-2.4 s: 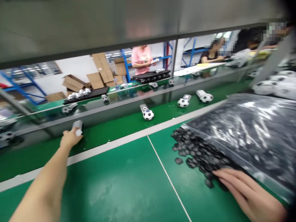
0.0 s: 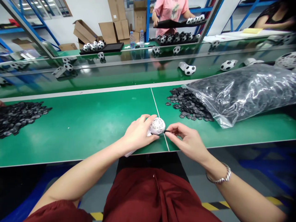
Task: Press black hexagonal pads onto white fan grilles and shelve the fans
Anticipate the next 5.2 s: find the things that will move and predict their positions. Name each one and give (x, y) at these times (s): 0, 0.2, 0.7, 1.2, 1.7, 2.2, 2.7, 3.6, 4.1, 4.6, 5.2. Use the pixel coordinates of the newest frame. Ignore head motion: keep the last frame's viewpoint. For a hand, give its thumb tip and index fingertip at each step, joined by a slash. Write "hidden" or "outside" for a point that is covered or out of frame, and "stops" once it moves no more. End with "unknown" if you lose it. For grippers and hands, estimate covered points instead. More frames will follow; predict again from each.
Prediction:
white handheld fan: (144, 136) (145, 135) (144, 136) (144, 136) (142, 125) (143, 125) (143, 124) (148, 122) (146, 119) (149, 121) (153, 121)
black hexagonal pad: (166, 131) (162, 132) (159, 131) (159, 134) (153, 132) (149, 134) (149, 134) hidden hidden hidden hidden
black hexagonal pad: hidden hidden hidden hidden hidden (165, 135) (159, 135) (156, 137) (153, 137) (150, 136) (149, 136)
black hexagonal pad: hidden hidden hidden hidden hidden hidden hidden (180, 114) (167, 133) (165, 133) (160, 138)
left hand: (158, 136)/(157, 116) (160, 135)/(158, 118) (159, 135)/(157, 117) (154, 134)/(157, 117) (145, 128)/(161, 119) (145, 133)/(159, 121) (161, 139)/(159, 121) (160, 143)/(161, 122) (165, 133)/(165, 134) (158, 142)/(158, 122) (160, 142)/(162, 126)
right hand: (167, 133)/(166, 132) (164, 133)/(163, 135) (161, 131)/(164, 132) (174, 120)/(175, 120) (182, 119)/(183, 119) (168, 135)/(166, 137) (161, 135)/(163, 131) (184, 115)/(182, 115) (169, 134)/(168, 135) (169, 132)/(166, 134) (163, 138)/(159, 140)

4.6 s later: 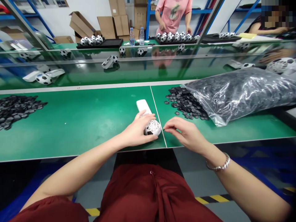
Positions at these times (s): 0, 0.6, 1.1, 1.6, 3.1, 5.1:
white handheld fan: (148, 118) (152, 118) (152, 118) (151, 118) (152, 121) (156, 50)
black hexagonal pad: (164, 129) (158, 135) (158, 133) (156, 134) (140, 133) hidden
left hand: (156, 138)/(157, 120) (159, 138)/(161, 123) (158, 137)/(160, 123) (156, 137)/(159, 122) (140, 137)/(151, 122) (149, 77)/(145, 68)
right hand: (168, 129)/(165, 130) (162, 134)/(158, 137) (158, 132)/(160, 131) (156, 133)/(160, 131) (157, 130)/(154, 130) unknown

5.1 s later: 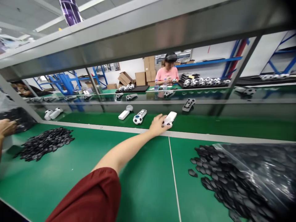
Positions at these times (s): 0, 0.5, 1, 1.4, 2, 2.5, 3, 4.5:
white handheld fan: (126, 112) (133, 111) (137, 142) (145, 221) outside outside outside outside
left hand: (168, 126)/(164, 116) (133, 117)/(128, 114) unknown

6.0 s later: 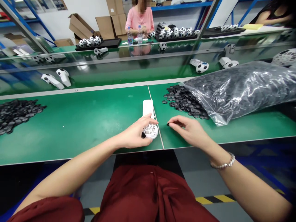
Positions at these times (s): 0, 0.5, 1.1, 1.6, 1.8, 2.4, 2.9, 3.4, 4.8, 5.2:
white handheld fan: (149, 120) (143, 119) (142, 118) (146, 115) (150, 116) (139, 119) (142, 127) (145, 127) (153, 51) (152, 60)
black hexagonal pad: (168, 124) (155, 134) (154, 135) (154, 135) (154, 135) (144, 136) (139, 133) (140, 134) hidden hidden
black hexagonal pad: hidden hidden hidden hidden hidden (168, 106) (161, 123) (149, 133) hidden hidden
left hand: (149, 140)/(159, 125) (154, 139)/(159, 125) (154, 140)/(159, 125) (154, 138)/(160, 128) (155, 140)/(160, 127) (146, 142)/(152, 124) (147, 140)/(150, 122) (147, 138)/(150, 123) (159, 66)/(152, 62) (160, 77)/(154, 66)
right hand: (171, 123)/(169, 124) (159, 136)/(155, 133) (155, 135)/(156, 136) (154, 134)/(158, 135) (160, 118)/(161, 120) (170, 105)/(170, 107) (164, 123)/(162, 123) (151, 132)/(149, 134) unknown

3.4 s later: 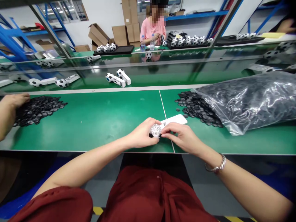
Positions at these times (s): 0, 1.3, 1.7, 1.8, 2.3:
white handheld fan: (166, 125) (169, 58) (167, 66) (171, 67) (171, 67)
left hand: (158, 139)/(162, 126) (171, 72)/(165, 68) (172, 82)/(166, 72) (173, 84)/(166, 75) (170, 98)/(164, 90)

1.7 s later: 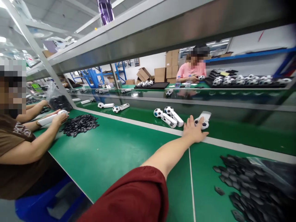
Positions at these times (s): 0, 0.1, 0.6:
white handheld fan: (203, 120) (208, 124) (208, 124)
left hand: (212, 133)/(204, 118) (213, 137)/(204, 122) (207, 161)/(197, 142)

